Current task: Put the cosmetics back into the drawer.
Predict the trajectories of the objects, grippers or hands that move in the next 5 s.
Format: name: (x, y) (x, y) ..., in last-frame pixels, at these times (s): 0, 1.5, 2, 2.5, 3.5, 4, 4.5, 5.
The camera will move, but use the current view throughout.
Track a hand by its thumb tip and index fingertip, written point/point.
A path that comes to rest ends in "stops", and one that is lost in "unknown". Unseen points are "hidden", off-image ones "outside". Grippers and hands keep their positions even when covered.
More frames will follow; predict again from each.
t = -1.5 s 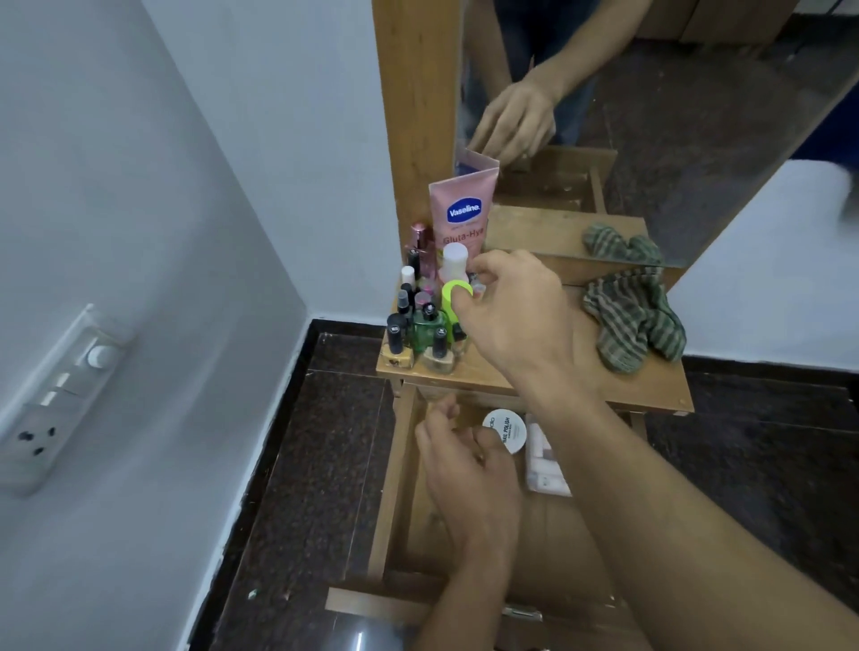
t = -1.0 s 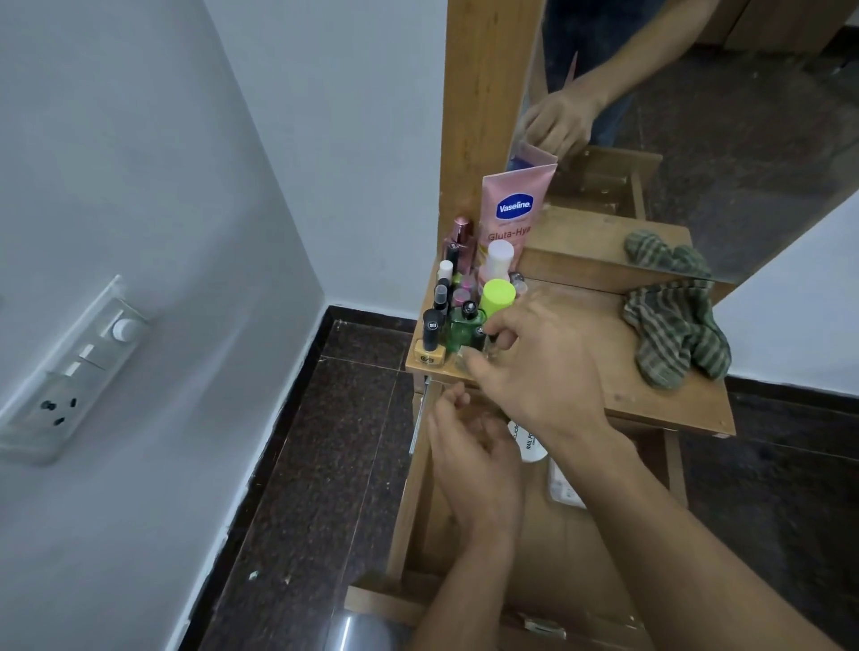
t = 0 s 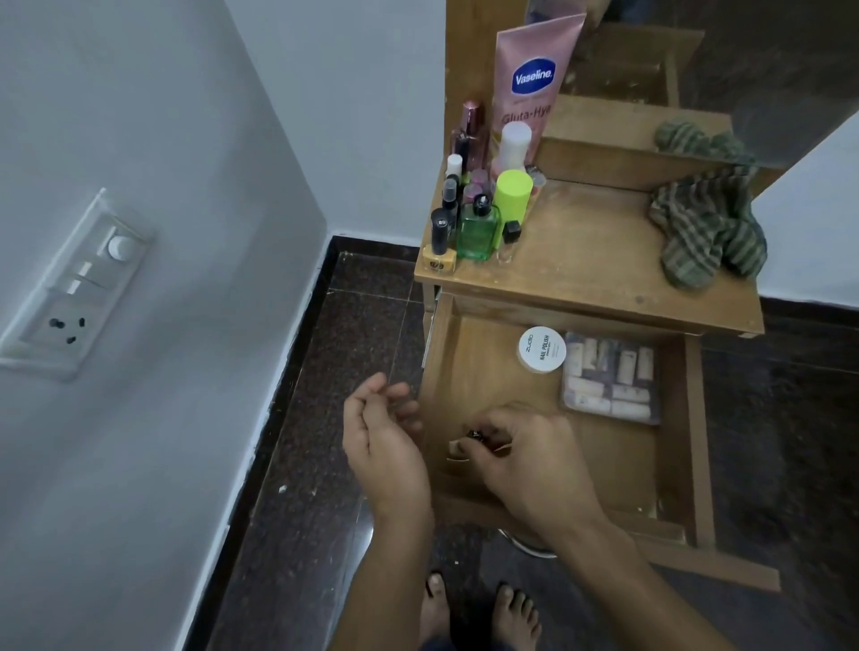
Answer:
beige nail polish with black cap: (464, 446) hidden (445, 462) stops
yellow-orange nail polish with black cap: (439, 246) (437, 245) (476, 371) (472, 464) hidden hidden (472, 469) (472, 469)
green glass bottle with black cap: (478, 231) (478, 231) (478, 231) (478, 231) (475, 230) (477, 237) (501, 335) (514, 471)
left hand: (372, 402)/(386, 378) (436, 307)/(425, 280) (394, 372)/(405, 348) (408, 394)/(431, 374) (476, 315)/(482, 293) (468, 340)/(473, 313) (428, 355)/(439, 341) (468, 435)/(506, 417)
right hand: (460, 444)/(468, 441) (444, 224)/(443, 216) (484, 367)/(479, 359) (477, 475)/(466, 461) (476, 202)/(484, 171) (478, 222)/(484, 187) (498, 343)/(506, 332) (518, 489)/(522, 472)

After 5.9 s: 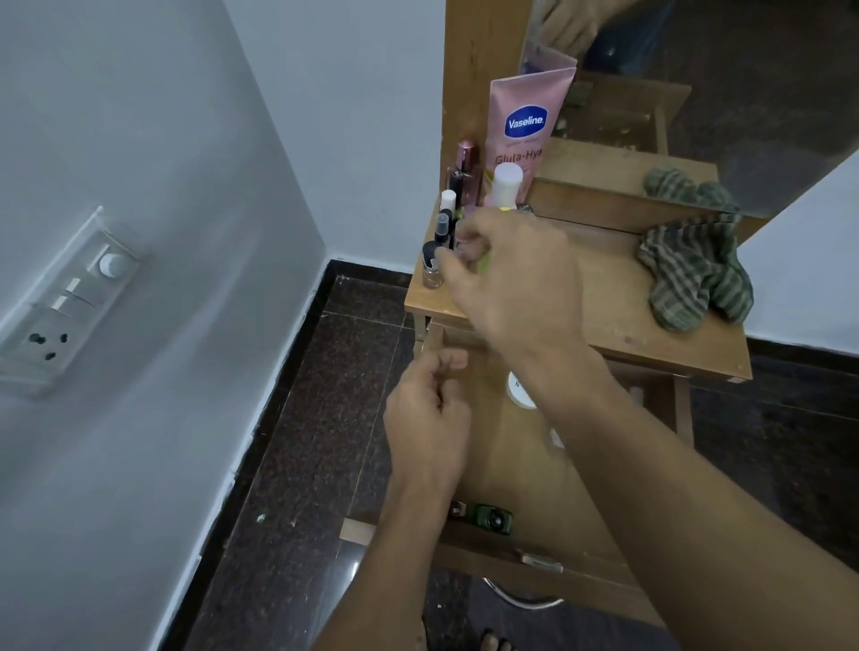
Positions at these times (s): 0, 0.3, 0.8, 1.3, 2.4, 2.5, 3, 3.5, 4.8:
brownish clear nail polish with dark cap: (431, 266) (434, 258) (437, 274) (432, 466) hidden hidden (433, 483) stops
small clear vial with black cap: (499, 278) (499, 278) (499, 278) (499, 278) (502, 271) (502, 273) (458, 456) (443, 475) hidden
left hand: (443, 385)/(468, 359) (446, 386)/(472, 366) (399, 386)/(423, 361) (374, 432)/(403, 403) (432, 395)/(463, 371) (433, 394)/(464, 372) (405, 414)/(436, 391) (403, 426)/(434, 403) (479, 336)/(495, 311)
right hand: (444, 244)/(459, 239) (413, 249)/(440, 242) (437, 273)/(448, 275) (438, 473)/(443, 472) (495, 265)/(515, 263) (496, 268)/(508, 269) (455, 464)/(461, 455) (447, 480)/(448, 467) (490, 227)/(523, 211)

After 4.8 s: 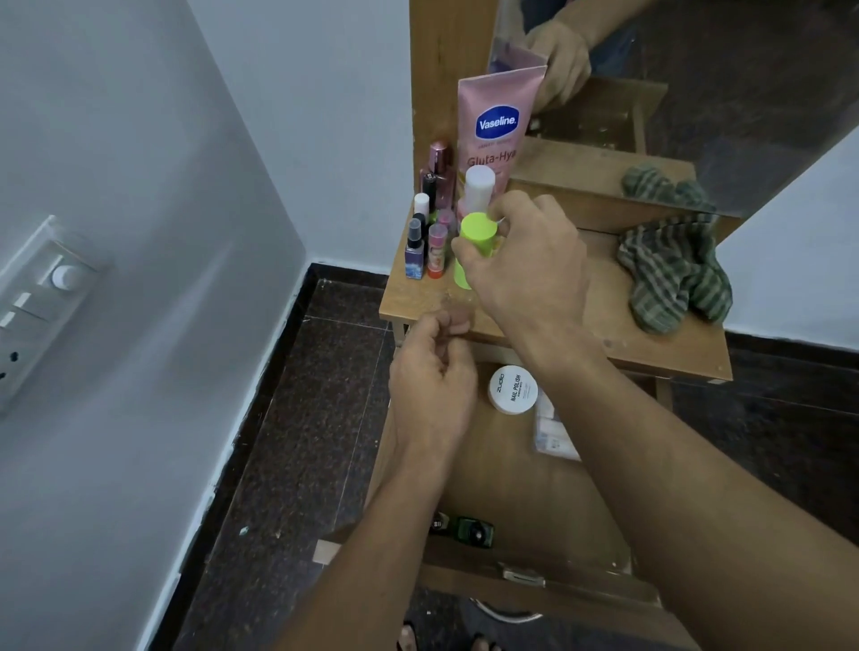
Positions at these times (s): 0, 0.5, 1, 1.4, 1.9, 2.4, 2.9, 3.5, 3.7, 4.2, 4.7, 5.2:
neon green bottle: (474, 247) (534, 386) (532, 522) (519, 530) stops
small blue spray bottle: (415, 250) (415, 250) (415, 250) (415, 250) (415, 250) (415, 250) (415, 250) (410, 261) (428, 345) (466, 484) (442, 499) (443, 500)
left hand: (453, 342)/(470, 316) (470, 401)/(501, 379) (499, 497)/(541, 490) (484, 506)/(520, 522) (469, 456)/(520, 435) (459, 439)/(512, 409) (442, 399)/(487, 373) (413, 400)/(451, 370) (392, 422)/(430, 390) (389, 439)/(425, 409) stops
right hand: (462, 229)/(495, 212) (523, 391)/(537, 365) (524, 540)/(535, 511) (502, 558)/(517, 519) (500, 205)/(509, 195) (464, 181)/(484, 154) (415, 207)/(425, 182) (414, 241)/(412, 235) (438, 333)/(441, 329) (471, 484)/(474, 479) (454, 509)/(450, 495) (446, 309)/(447, 296)

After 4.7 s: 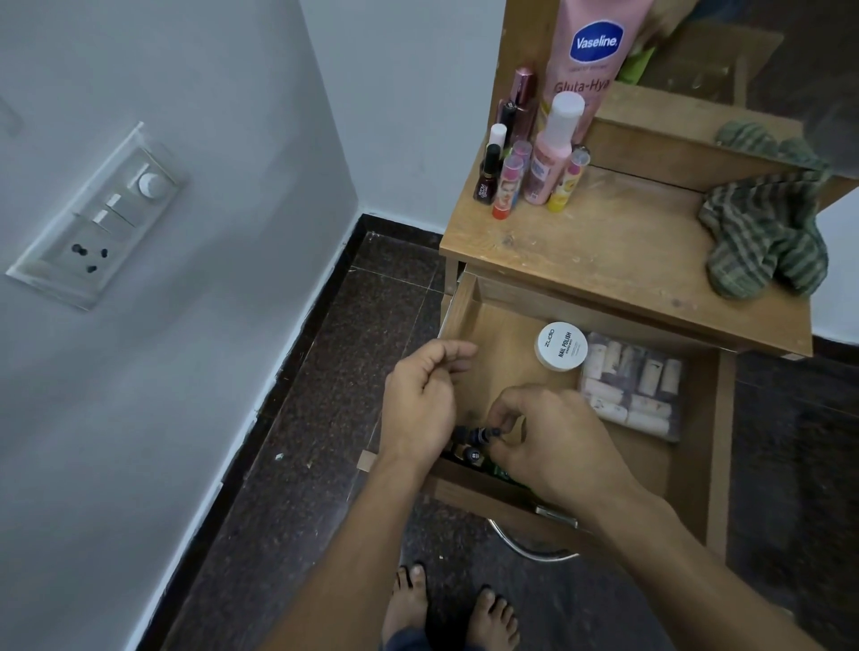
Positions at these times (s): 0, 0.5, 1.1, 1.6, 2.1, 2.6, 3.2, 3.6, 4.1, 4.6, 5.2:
pink lip balm with red base: (507, 188) (507, 188) (509, 182) (531, 389) (509, 436) (506, 439) stops
purple lip balm with blue base: (521, 156) (521, 156) (521, 156) (521, 156) (521, 156) (521, 156) (510, 166) (515, 176) (532, 405) (525, 438) (524, 445)
left hand: (434, 378)/(474, 353) (437, 376)/(475, 352) (436, 382)/(475, 354) (437, 382)/(475, 358) (436, 378)/(473, 356) (435, 375)/(473, 354) (440, 378)/(474, 353) (441, 379)/(476, 356) (473, 392)/(507, 374) (470, 391)/(502, 374) (467, 389)/(505, 371)
right hand: (493, 444)/(492, 430) (515, 242)/(516, 230) (513, 154)/(517, 144) (535, 382)/(546, 381) (505, 435)/(516, 431) (492, 418)/(510, 413) (517, 145)/(524, 139) (520, 159)/(528, 158) (537, 405)/(545, 402) (524, 435)/(529, 431) (538, 406)/(539, 388)

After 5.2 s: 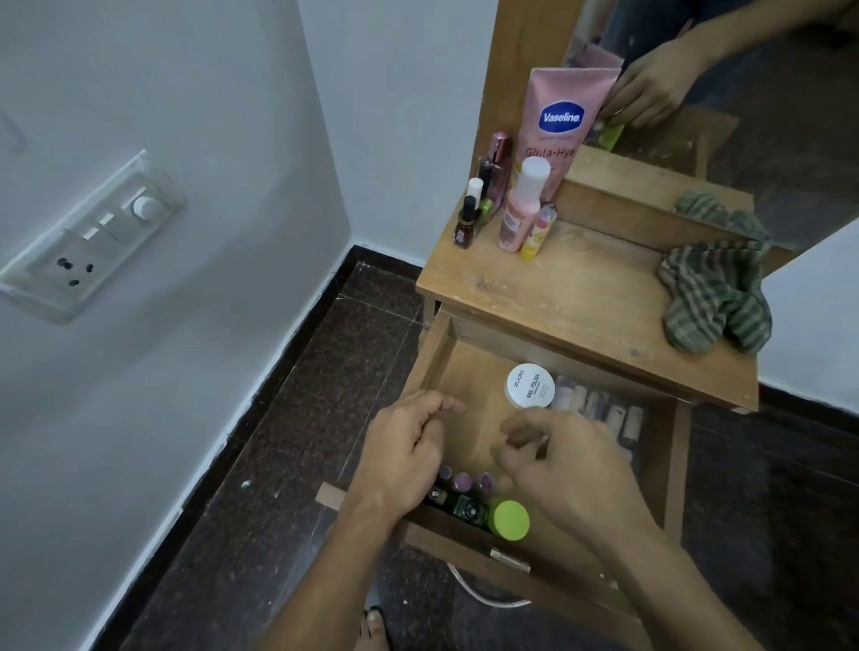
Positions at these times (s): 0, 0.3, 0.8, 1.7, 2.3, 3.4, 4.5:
yellow lip balm with pink cap: (538, 231) (538, 231) (535, 231) (512, 481) (510, 492) stops
dark nail polish with black cap: (464, 223) (464, 223) (464, 223) (464, 223) (464, 223) (467, 211) (425, 437)
left hand: (429, 426)/(468, 410) (428, 427)/(466, 412) (431, 431)/(468, 420) (430, 430)/(463, 419) (428, 433)/(463, 417) (428, 431)/(465, 412) (365, 396)/(402, 381)
right hand: (496, 446)/(499, 428) (561, 233)/(567, 221) (547, 214)/(557, 216) (517, 487)/(523, 480) (542, 511)/(509, 473) (461, 192)/(478, 195) (438, 436)/(434, 442)

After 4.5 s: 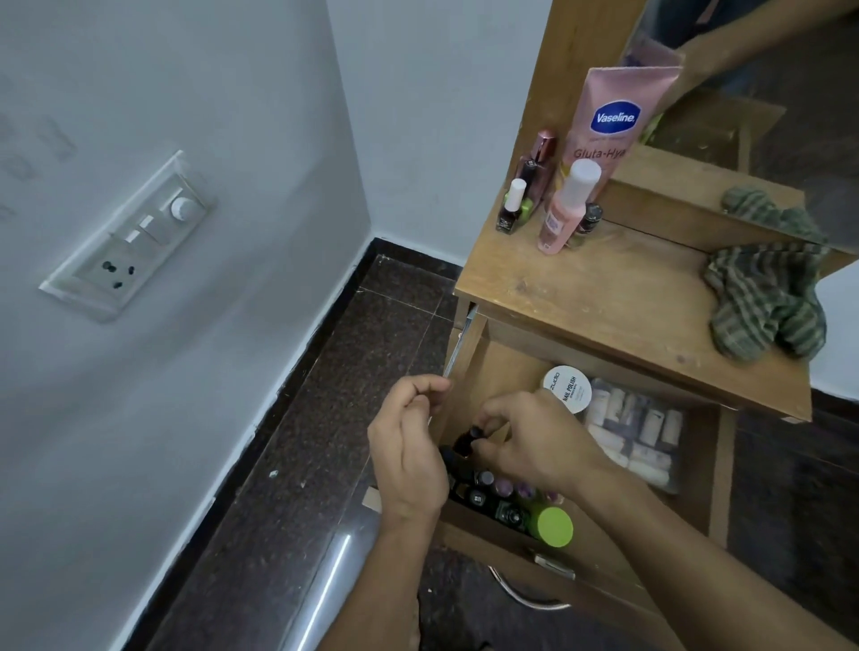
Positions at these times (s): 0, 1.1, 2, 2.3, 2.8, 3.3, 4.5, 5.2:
dark nail polish with white cap: (511, 207) (513, 195) (506, 230) (487, 366) (460, 432) (453, 439) stops
left hand: (414, 401)/(450, 387) (430, 403)/(463, 393) (419, 402)/(456, 393) (410, 398)/(449, 388) (417, 399)/(452, 392) (419, 401)/(455, 395) (434, 399)/(465, 396) (435, 400)/(467, 395)
right hand: (482, 440)/(479, 447) (521, 185)/(525, 174) (514, 213)/(519, 209) (493, 358)/(497, 353) (466, 431)/(462, 416) (450, 437)/(449, 419) (502, 165)/(530, 148) (517, 180)/(543, 159)

